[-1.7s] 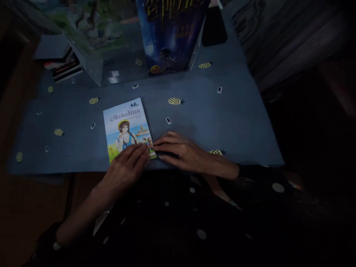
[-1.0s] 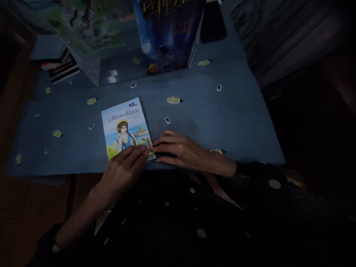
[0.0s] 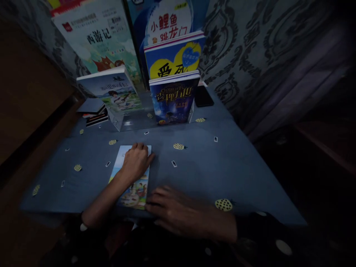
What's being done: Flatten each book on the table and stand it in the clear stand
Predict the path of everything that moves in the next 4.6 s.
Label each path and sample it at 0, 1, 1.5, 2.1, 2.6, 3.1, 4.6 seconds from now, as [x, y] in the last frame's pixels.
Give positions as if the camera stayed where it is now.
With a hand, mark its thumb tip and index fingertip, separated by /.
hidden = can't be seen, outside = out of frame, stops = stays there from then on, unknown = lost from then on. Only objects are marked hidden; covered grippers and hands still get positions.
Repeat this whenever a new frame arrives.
light blue book with girl in yellow hat: [130, 175] [121, 167] [121, 168] [127, 171] [123, 171] [126, 172] [139, 174]
left hand: [151, 153]/[146, 153] [145, 153]/[144, 157] [145, 157]/[146, 152] [115, 158]/[121, 150] [105, 179]/[107, 171] [105, 183]/[106, 175] [123, 170]/[124, 169]
right hand: [154, 223]/[145, 213] [157, 153]/[148, 148] [154, 156]/[148, 152] [154, 157]/[148, 152] [138, 158]/[133, 154] [116, 163]/[114, 151] [145, 194]/[134, 182]

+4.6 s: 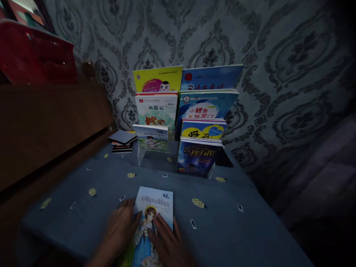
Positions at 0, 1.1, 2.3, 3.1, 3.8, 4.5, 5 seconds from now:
light blue book with girl in yellow hat: [150, 222] [146, 202] [153, 136] [154, 136] [153, 139] stops
left hand: [136, 211]/[136, 209] [129, 193]/[136, 191] [141, 132]/[139, 128] [141, 132]/[142, 132] [127, 143]/[125, 142] unknown
right hand: [151, 255]/[145, 231] [169, 211]/[159, 201] [167, 141]/[167, 131] [166, 143]/[165, 137] [164, 148]/[166, 135] [162, 187]/[155, 176] [161, 186]/[154, 181]

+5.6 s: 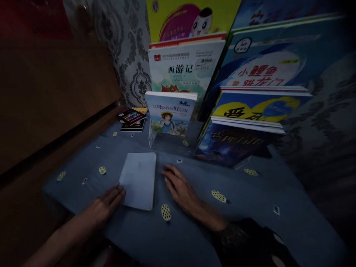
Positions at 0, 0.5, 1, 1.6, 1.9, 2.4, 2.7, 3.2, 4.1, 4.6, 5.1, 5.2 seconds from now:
plain gray-blue notebook: [138, 179] [161, 199] [160, 199] [161, 198] [161, 199] [161, 199] [161, 201] [162, 213] [169, 227] [167, 212] stops
left hand: [110, 205]/[127, 191] [145, 199]/[153, 190] [153, 175]/[158, 167] [160, 178]/[165, 169] [173, 184]/[178, 173] [151, 191]/[157, 178] [136, 231]/[147, 206] [135, 259]/[144, 234] [153, 169]/[152, 161] [150, 184]/[156, 178] stops
right hand: [166, 179]/[158, 173] [175, 192]/[169, 181] [158, 183]/[157, 169] [179, 185]/[175, 168] [178, 185]/[174, 168] [177, 186]/[173, 172] [178, 185]/[172, 172] outside/[151, 234] [186, 204]/[191, 212] [167, 201]/[161, 191] [179, 194]/[172, 178] [184, 194]/[176, 179]

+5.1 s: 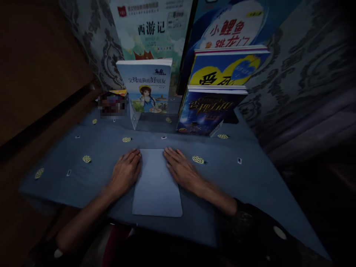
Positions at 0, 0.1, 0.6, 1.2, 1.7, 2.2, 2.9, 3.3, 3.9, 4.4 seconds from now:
left hand: [139, 161]/[143, 157] [140, 161]/[143, 156] [163, 161]/[169, 155] [171, 192]/[180, 190] [172, 218]/[185, 215] [140, 163]/[146, 155] [140, 163]/[145, 156] [143, 159]/[147, 152] [141, 163]/[145, 155] [150, 159]/[155, 152]
right hand: [166, 164]/[159, 153] [170, 164]/[163, 153] [175, 159]/[169, 144] [171, 162]/[166, 149] [170, 165]/[165, 153] [145, 191]/[137, 182] [157, 224]/[140, 216] [158, 225]/[141, 215] [158, 206]/[148, 195] [154, 169]/[150, 155]

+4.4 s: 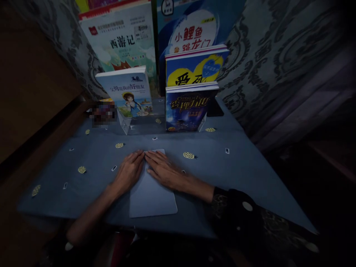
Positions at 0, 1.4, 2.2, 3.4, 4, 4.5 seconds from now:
left hand: [142, 161]/[147, 154] [145, 160]/[155, 153] [157, 165]/[169, 160] [158, 188]/[173, 183] [160, 207]/[177, 205] [157, 226]/[172, 218]
right hand: [147, 170]/[142, 157] [160, 164]/[154, 155] [167, 155]/[157, 150] [173, 174]/[163, 166] [178, 189]/[165, 182] [182, 206]/[167, 197]

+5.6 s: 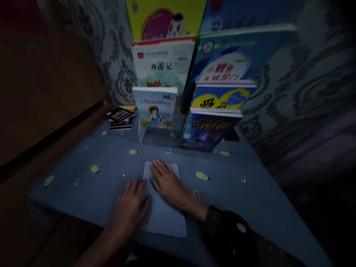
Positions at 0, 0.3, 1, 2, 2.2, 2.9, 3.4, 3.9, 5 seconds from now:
plain gray-blue notebook: [161, 197] [162, 197] [163, 169] [157, 104] [157, 109] stops
black and red book with colorful pictures: [120, 115] [120, 115] [120, 115] [120, 115] [120, 115] [120, 115] [117, 116] [120, 114] [150, 187]
right hand: [151, 178]/[148, 165] [154, 175]/[150, 163] [165, 173]/[165, 177] [172, 110]/[170, 108] [173, 115]/[172, 107] [170, 120]/[169, 107] [168, 131]/[172, 114] [161, 161]/[155, 151] [164, 169]/[159, 162]

